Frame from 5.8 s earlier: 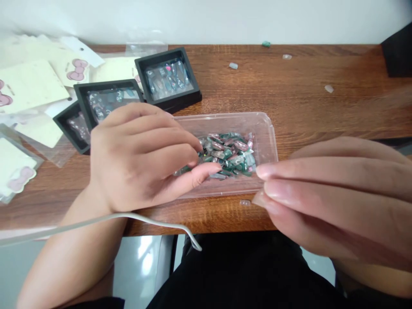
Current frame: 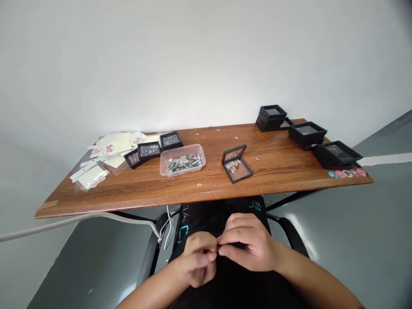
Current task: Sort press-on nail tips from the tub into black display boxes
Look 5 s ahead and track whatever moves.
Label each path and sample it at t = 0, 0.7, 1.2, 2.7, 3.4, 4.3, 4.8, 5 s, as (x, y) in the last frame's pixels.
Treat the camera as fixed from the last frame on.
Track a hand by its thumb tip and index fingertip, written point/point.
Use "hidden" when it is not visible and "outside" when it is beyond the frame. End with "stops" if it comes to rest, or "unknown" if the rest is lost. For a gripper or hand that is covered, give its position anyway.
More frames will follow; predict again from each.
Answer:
pinkish press-on nail tip: (218, 246) hidden hidden (222, 221) hidden (239, 202) (239, 164) (237, 167)
right hand: (219, 259)/(215, 248) (233, 246)/(233, 244) (226, 235)/(223, 237) (223, 225)/(219, 220) (227, 217)/(222, 220) (242, 202)/(237, 203) (240, 164)/(242, 168) (238, 166)/(240, 170)

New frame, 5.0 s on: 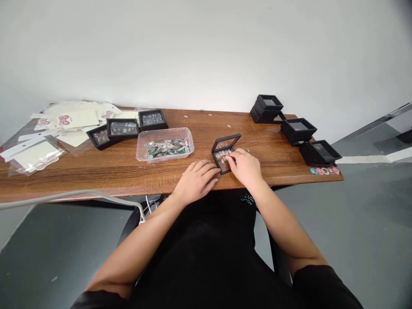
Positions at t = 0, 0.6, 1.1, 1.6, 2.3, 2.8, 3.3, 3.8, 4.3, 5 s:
pinkish press-on nail tip: (227, 157) (229, 162) (230, 164) (233, 163) (237, 158) hidden hidden hidden hidden hidden
left hand: (217, 181)/(220, 170) (219, 182)/(222, 169) (219, 182)/(222, 170) (220, 184)/(222, 170) (219, 183)/(223, 170) (220, 183)/(223, 170) (222, 188)/(222, 169) stops
right hand: (228, 156)/(229, 160) (230, 161)/(230, 161) (231, 165)/(234, 164) (232, 163)/(237, 166) (240, 156)/(240, 157) (243, 155)/(241, 151) (244, 155)/(238, 154) (244, 156)/(239, 156) (244, 156)/(237, 156) (243, 156)/(239, 150)

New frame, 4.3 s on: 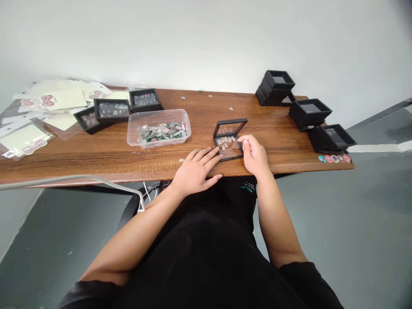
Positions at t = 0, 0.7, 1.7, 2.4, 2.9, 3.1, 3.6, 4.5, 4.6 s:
right hand: (245, 142)/(238, 142) (244, 142)/(240, 136) (246, 143)/(245, 127) (246, 145)/(241, 130) (246, 145)/(239, 132) (245, 144)/(239, 132) (239, 146)/(241, 135) (234, 152)/(238, 146) (236, 151)/(239, 148)

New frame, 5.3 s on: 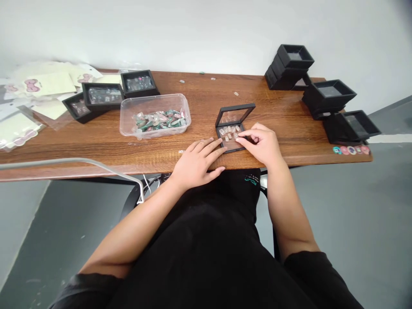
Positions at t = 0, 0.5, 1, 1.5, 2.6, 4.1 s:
left hand: (224, 169)/(225, 149) (224, 169)/(226, 149) (224, 169)/(225, 149) (224, 169)/(225, 150) (148, 151)/(142, 155) (151, 158)/(145, 159)
right hand: (237, 139)/(238, 138) (237, 138)/(235, 136) (236, 138)/(233, 137) (236, 139)/(233, 139) (243, 135)/(242, 137) (149, 134)/(147, 133)

